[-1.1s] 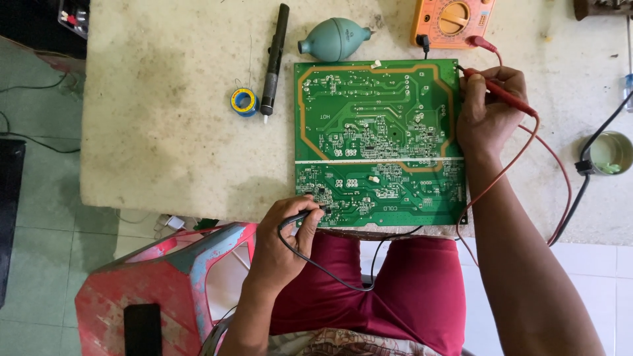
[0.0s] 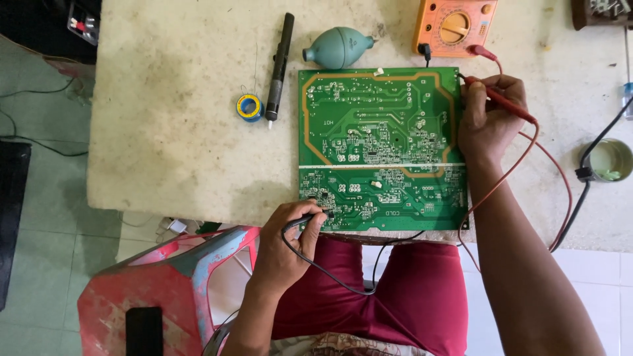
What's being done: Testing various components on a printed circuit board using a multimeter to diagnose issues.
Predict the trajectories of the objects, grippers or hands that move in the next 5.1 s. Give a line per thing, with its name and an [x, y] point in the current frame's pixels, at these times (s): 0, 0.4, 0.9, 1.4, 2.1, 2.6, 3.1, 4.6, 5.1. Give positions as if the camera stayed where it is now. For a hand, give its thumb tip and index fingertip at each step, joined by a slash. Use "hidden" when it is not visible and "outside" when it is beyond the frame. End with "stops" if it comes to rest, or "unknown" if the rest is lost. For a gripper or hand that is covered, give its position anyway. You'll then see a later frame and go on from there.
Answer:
black multimeter probe: [308, 218] [301, 217] [295, 226] [302, 228] [299, 228] [299, 227] [300, 227] [297, 224] [294, 227]
left hand: [319, 217]/[320, 211] [314, 217]/[315, 211] [305, 223]/[307, 214] [313, 224]/[312, 214] [312, 221]/[311, 212] [312, 220]/[311, 212] [312, 221]/[312, 213] [309, 217]/[311, 209] [307, 219]/[306, 212]

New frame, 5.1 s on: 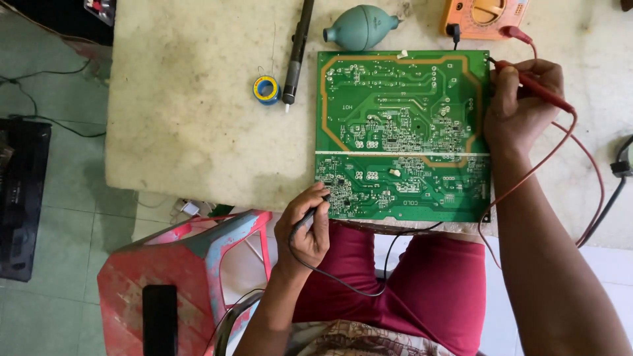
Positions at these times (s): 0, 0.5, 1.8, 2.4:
black multimeter probe: [310, 214] [312, 213] [313, 205] [316, 192]
left hand: [323, 206]/[322, 199] [326, 205]/[324, 198] [327, 201]/[324, 192] [327, 189]/[326, 182]

